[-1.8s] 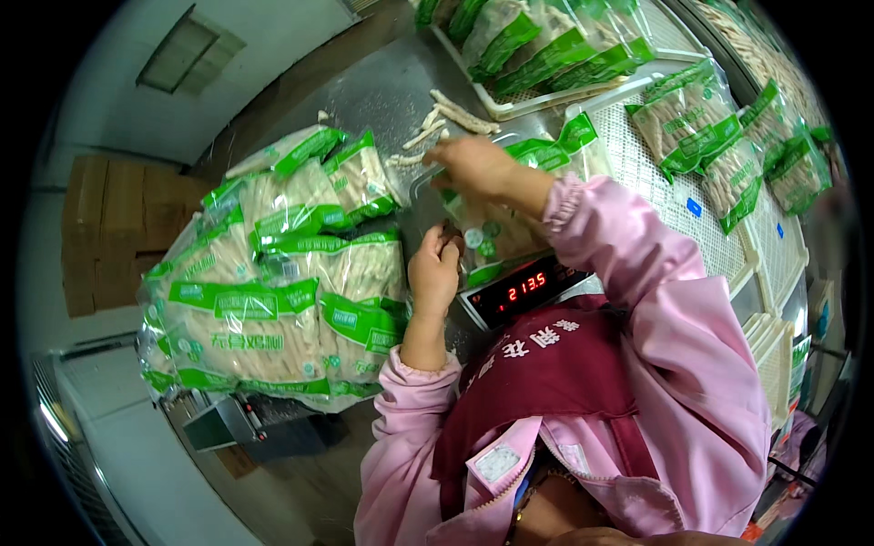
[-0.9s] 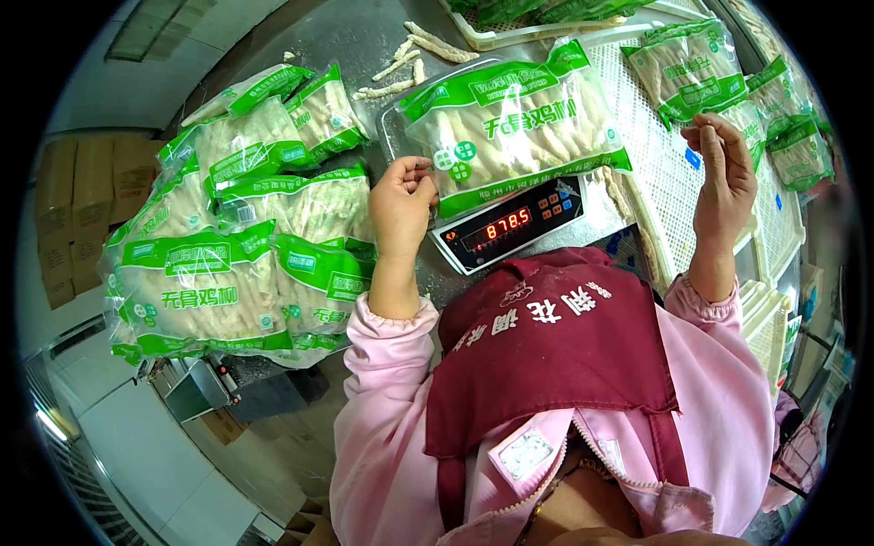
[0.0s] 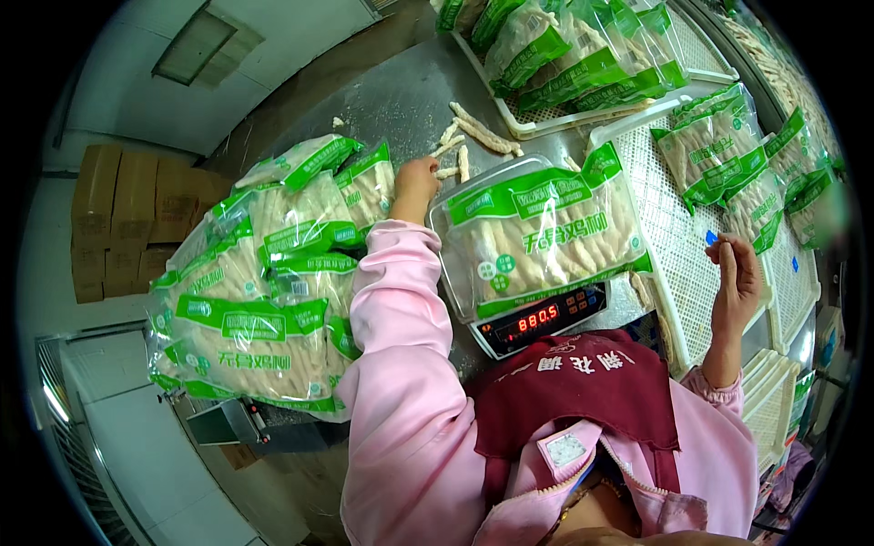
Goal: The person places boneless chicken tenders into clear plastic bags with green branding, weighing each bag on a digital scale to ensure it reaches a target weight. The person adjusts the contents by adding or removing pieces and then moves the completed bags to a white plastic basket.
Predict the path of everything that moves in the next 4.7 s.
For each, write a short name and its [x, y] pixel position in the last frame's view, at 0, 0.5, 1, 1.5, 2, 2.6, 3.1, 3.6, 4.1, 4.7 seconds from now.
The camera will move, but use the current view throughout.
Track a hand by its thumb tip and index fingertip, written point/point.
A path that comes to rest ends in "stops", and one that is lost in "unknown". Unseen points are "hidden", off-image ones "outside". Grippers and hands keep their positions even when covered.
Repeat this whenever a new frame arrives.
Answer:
breaded chicken tender: [442, 173] [424, 233] [440, 241] [457, 249] stops
thin breaded chicken tender: [447, 146] [447, 146] [447, 146] [447, 146] [447, 146] [447, 146] [405, 147] [471, 239] [468, 258] [468, 258]
left hand: [436, 180]/[434, 167] [427, 252]/[418, 249] [459, 242]/[461, 239] [431, 278]/[431, 258] [437, 283]/[424, 258] [422, 181]/[418, 170] [408, 175]/[406, 169] [462, 271]/[464, 261] [430, 289]/[423, 271] [434, 295]/[424, 264]
right hand: [723, 249]/[720, 236] [693, 227]/[688, 215] [702, 249]/[696, 235] [694, 263]/[689, 248] [670, 256]/[664, 241] [654, 236]/[650, 227] [667, 226]/[664, 219] [641, 239]/[637, 232] [656, 263]/[653, 255] [627, 260]/[621, 252]

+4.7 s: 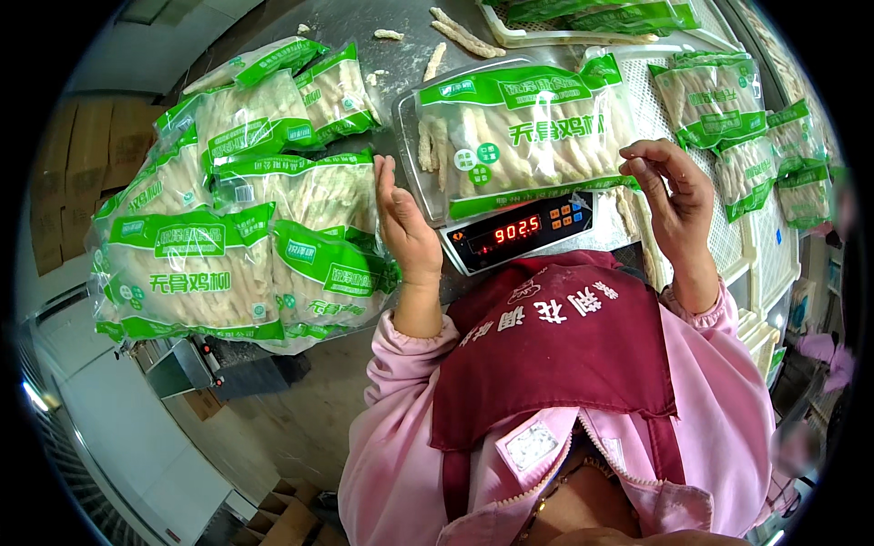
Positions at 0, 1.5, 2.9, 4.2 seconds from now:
green-branded bag of chicken tenders: [524, 136] [572, 103] [304, 41] [318, 32]
green-branded bag of chicken tenders: [709, 101] [709, 101] [708, 99] [530, 93]
left hand: [399, 192]/[388, 161] [525, 177]/[434, 83] [248, 62]/[227, 67] [479, 139]/[471, 113]
right hand: [633, 163]/[628, 154] [675, 5]/outside [749, 138]/[749, 142] [424, 39]/[427, 35]

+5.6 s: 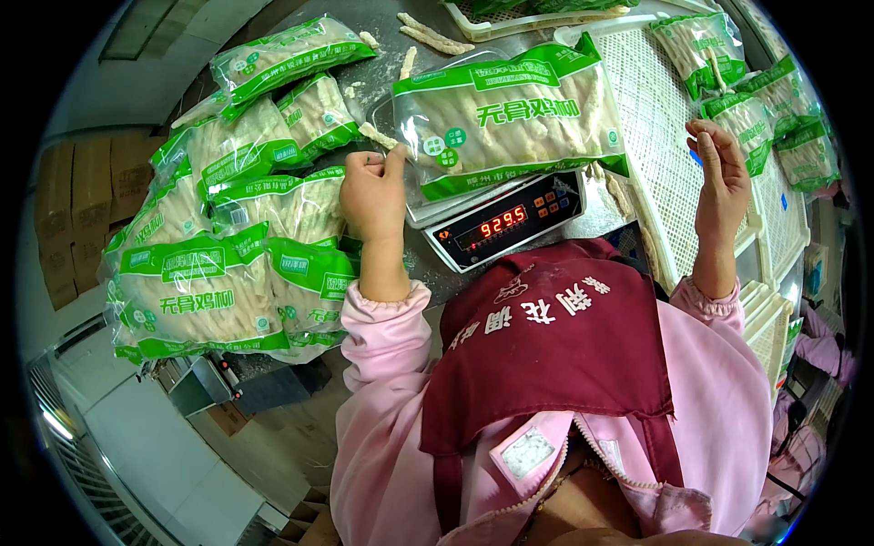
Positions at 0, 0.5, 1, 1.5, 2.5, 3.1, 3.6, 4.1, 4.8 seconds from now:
green-branded bag of chicken tenders: [508, 120] [508, 120] [508, 120] [508, 120] [508, 120] [508, 120] [507, 125] [499, 93] [184, 143]
thick breaded chicken tender: [382, 139] [381, 140] [387, 160] [382, 152] [406, 154] [406, 154] hidden hidden hidden
left hand: [400, 154]/[377, 164] [373, 132]/[341, 127] [358, 134]/[333, 122] [401, 170]/[368, 156] [351, 178]/[347, 164] [393, 190]/[380, 167] [461, 175]/[450, 162] [413, 148]/[386, 122] [130, 202]/[135, 204]
right hand: [703, 136]/[696, 123] [703, 138]/[695, 125] [696, 135]/[688, 123] [681, 130]/[673, 118] [676, 129]/[667, 116] [648, 114]/[640, 102] [403, 97]/[402, 85] outside [622, 5]/outside

